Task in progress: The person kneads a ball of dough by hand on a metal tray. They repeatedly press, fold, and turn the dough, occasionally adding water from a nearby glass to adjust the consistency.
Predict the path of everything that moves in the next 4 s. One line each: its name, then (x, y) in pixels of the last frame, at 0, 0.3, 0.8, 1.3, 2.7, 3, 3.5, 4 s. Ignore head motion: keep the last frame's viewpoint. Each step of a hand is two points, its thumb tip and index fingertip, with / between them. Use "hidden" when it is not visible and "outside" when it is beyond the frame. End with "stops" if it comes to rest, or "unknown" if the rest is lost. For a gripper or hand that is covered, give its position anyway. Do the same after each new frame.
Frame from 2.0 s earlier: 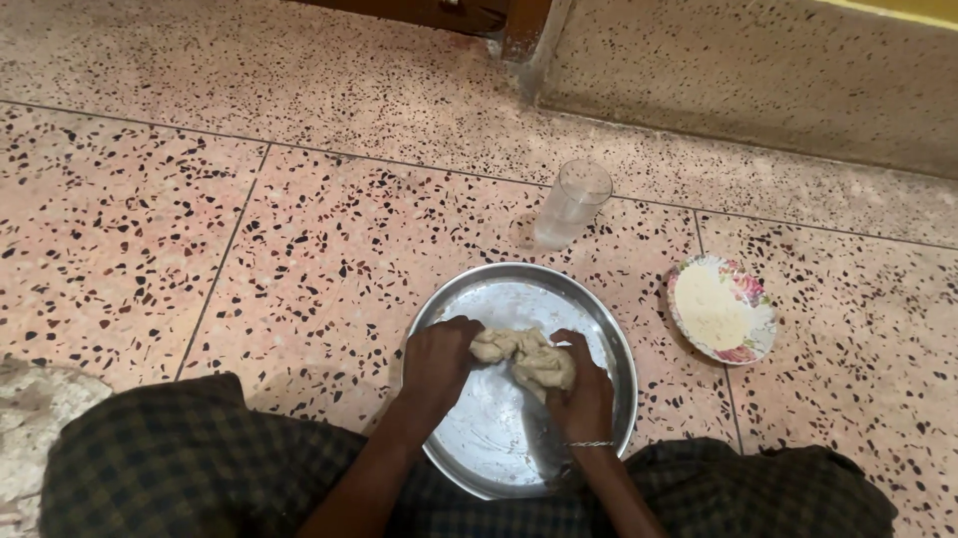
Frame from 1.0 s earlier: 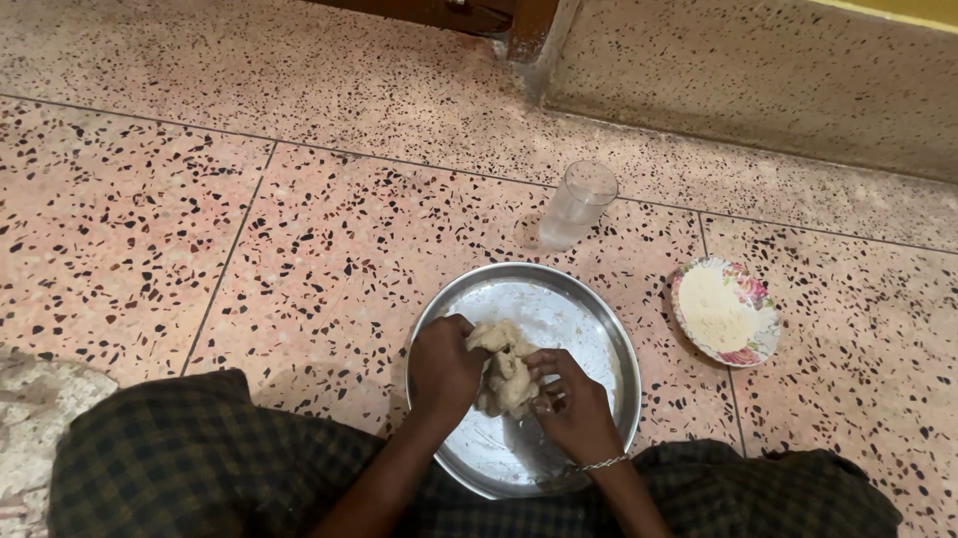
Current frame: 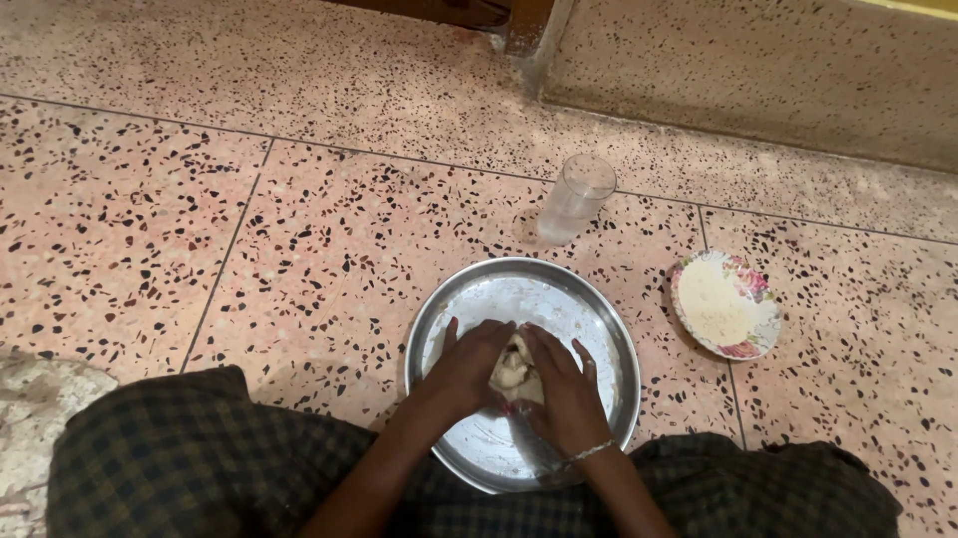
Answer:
pale lump of dough: (515, 372) (511, 362) (512, 360) (511, 369) (518, 337) (518, 321) (509, 351) (508, 349)
left hand: (507, 414)/(511, 324) (511, 383)/(508, 342) (481, 352)/(486, 336) (487, 403)/(490, 338) (479, 332)/(471, 311) (483, 339)/(486, 300) (506, 380)/(480, 343) (497, 373)/(480, 346)
right hand: (518, 410)/(526, 330) (525, 385)/(532, 344) (541, 376)/(537, 343) (537, 389)/(533, 348) (554, 360)/(556, 324) (565, 358)/(553, 315) (535, 370)/(540, 357) (536, 383)/(532, 366)

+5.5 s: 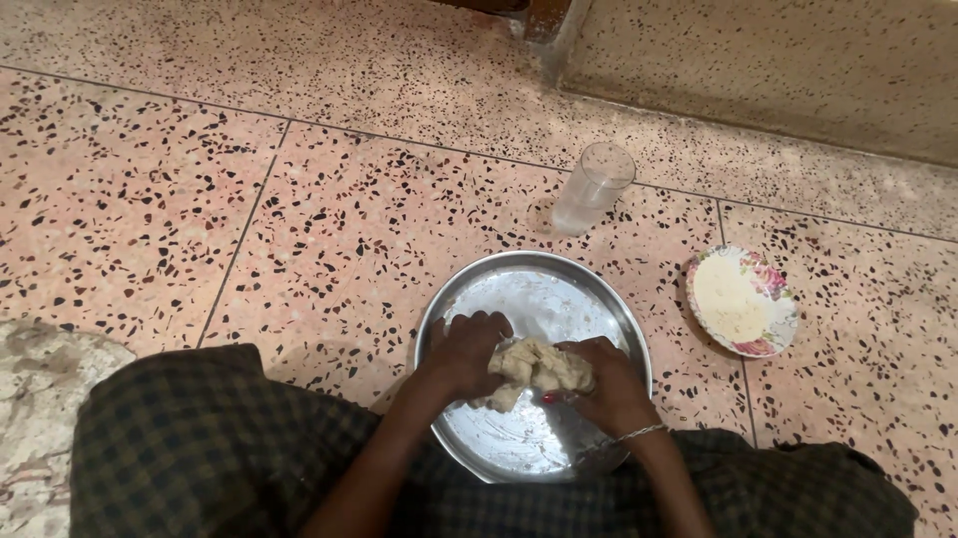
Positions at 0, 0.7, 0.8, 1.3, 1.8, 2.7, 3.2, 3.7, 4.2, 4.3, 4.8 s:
pale lump of dough: (534, 368) (536, 354) (540, 353) (532, 366) (525, 359) (543, 331) (524, 341) (520, 332) (515, 329) (518, 332) (524, 342)
left hand: (506, 389)/(506, 335) (526, 354)/(518, 346) (523, 351)/(518, 343) (517, 375)/(495, 324) (504, 364)/(479, 349) (488, 334)/(519, 296) (514, 371)/(511, 301) (504, 337)/(503, 305) (496, 324)/(496, 308) (495, 329)/(496, 310) (508, 366)/(494, 305)
right hand: (546, 400)/(558, 348) (554, 366)/(551, 343) (552, 363)/(555, 338) (545, 413)/(574, 365) (562, 386)/(570, 358) (582, 368)/(575, 319) (535, 372)/(548, 319) (525, 350)/(535, 307) (535, 352)/(542, 308) (530, 352)/(537, 314) (529, 378)/(557, 331)

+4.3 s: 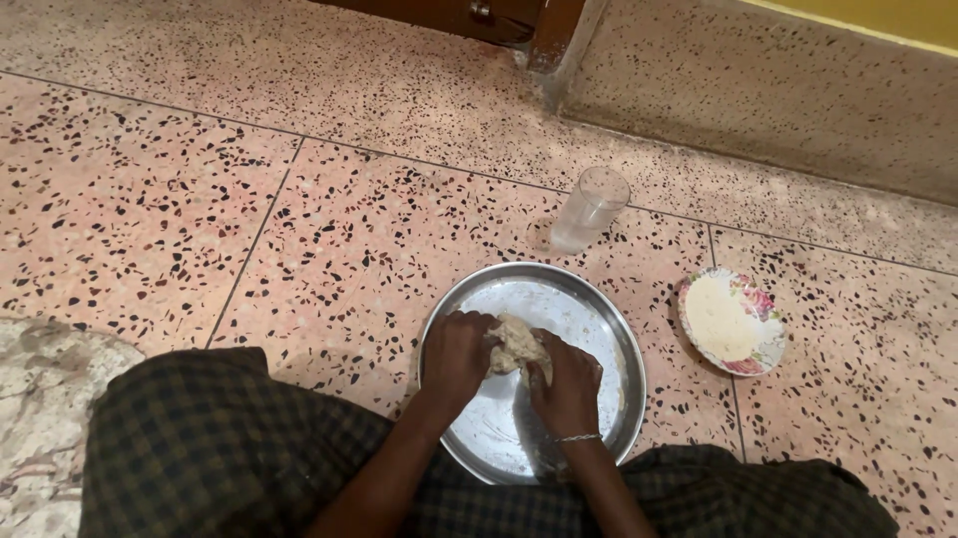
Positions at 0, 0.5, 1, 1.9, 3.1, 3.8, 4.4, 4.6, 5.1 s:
pale lump of dough: (516, 345) (523, 356) (523, 352) (535, 370) (536, 364) (535, 364) (525, 370) (522, 376) (527, 380)
left hand: (495, 342)/(496, 324) (506, 378)/(494, 319) (483, 361)/(490, 337) (486, 369)/(489, 340) (513, 396)/(489, 345) (511, 376)/(513, 341) (505, 384)/(499, 349) (497, 394)/(482, 358) (501, 383)/(514, 358)
right hand: (528, 365)/(536, 329) (527, 391)/(554, 346) (556, 385)/(556, 353) (558, 424)/(568, 358) (565, 392)/(591, 357) (565, 391)/(565, 337) (551, 398)/(558, 354) (543, 404)/(553, 349) (537, 398)/(536, 359)

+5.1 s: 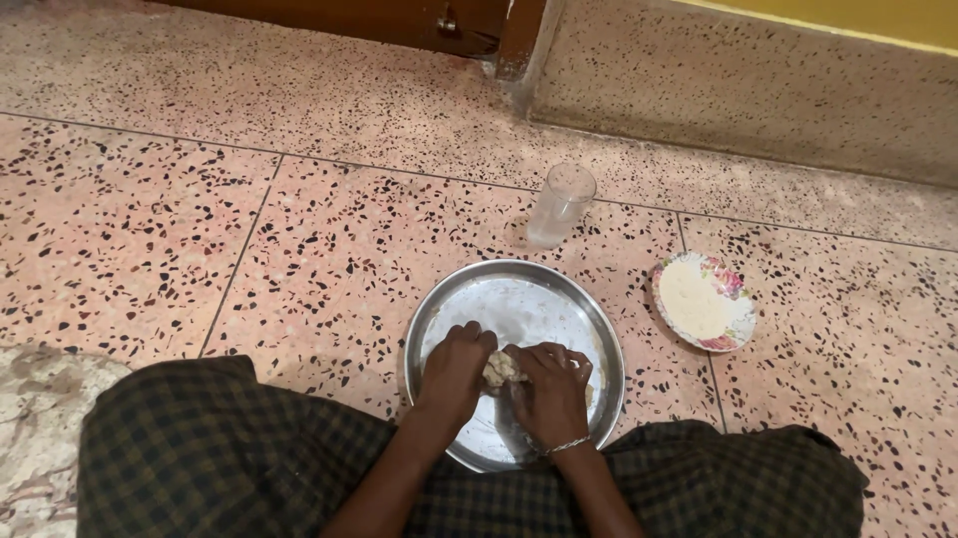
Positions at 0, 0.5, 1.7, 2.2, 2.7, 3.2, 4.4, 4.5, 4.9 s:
left hand: (477, 374)/(487, 349) (464, 365)/(467, 356) (462, 360)/(472, 337) (466, 361)/(474, 338) (470, 360)/(474, 339) (480, 379)/(470, 335) (492, 381)/(484, 319) (512, 388)/(508, 307) (524, 395)/(525, 323)
right hand: (512, 386)/(509, 349) (517, 382)/(510, 336) (521, 385)/(518, 359) (523, 389)/(520, 362) (515, 390)/(522, 363) (525, 368)/(546, 327) (506, 390)/(526, 324) (523, 400)/(541, 321) (558, 387)/(539, 355)

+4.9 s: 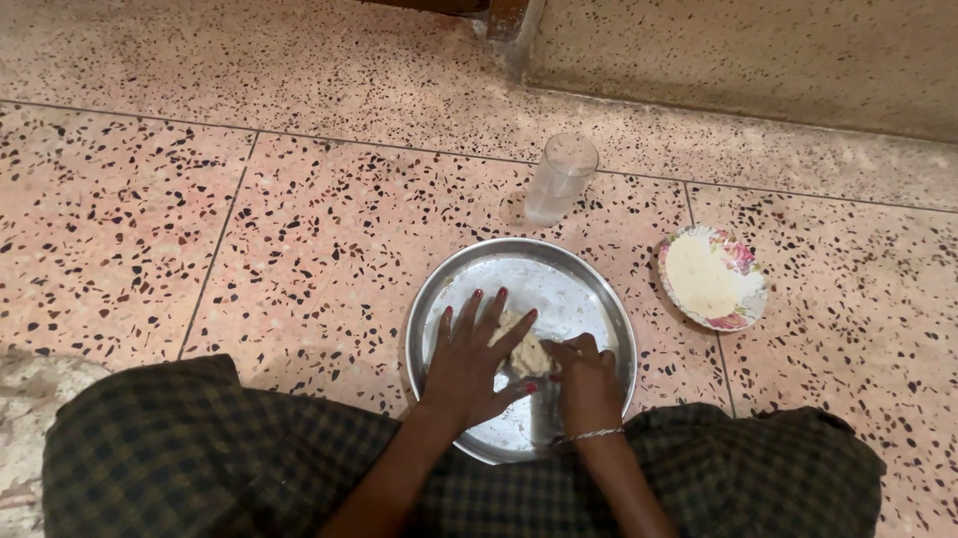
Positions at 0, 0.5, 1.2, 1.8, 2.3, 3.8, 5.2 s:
pale lump of dough: (522, 348) (529, 349) (513, 324) (528, 314) (515, 325) (520, 356) (521, 334)
left hand: (532, 388)/(531, 312) (532, 377)/(501, 300) (504, 337)/(456, 279) (508, 326)/(502, 277) (479, 325)/(499, 295) (504, 345)/(491, 312) (503, 324)/(485, 322)
right hand: (566, 376)/(546, 343) (556, 363)/(551, 335) (542, 340)/(534, 305) (544, 322)/(535, 295) (532, 366)/(521, 307) (562, 338)/(555, 340) (558, 339)/(556, 323)

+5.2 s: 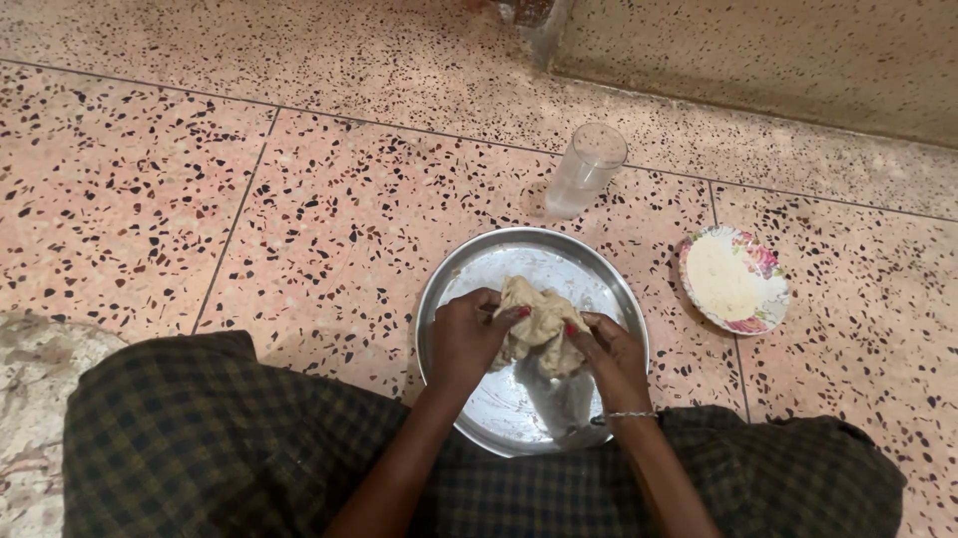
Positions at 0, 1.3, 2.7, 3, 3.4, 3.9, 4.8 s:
pale lump of dough: (539, 326) (552, 328) (524, 346) (534, 333) (543, 322) (535, 332) (547, 346)
left hand: (522, 315)/(503, 311) (519, 336)/(526, 306) (496, 343)/(505, 330) (505, 337)/(507, 320) (483, 320)/(497, 299) (478, 330)/(487, 309) (532, 347)/(529, 321)
right hand: (576, 333)/(574, 317) (559, 328)/(584, 282) (542, 372)/(537, 321) (554, 350)/(545, 312) (568, 335)/(568, 305) (550, 367)/(572, 292) (537, 359)/(559, 311)

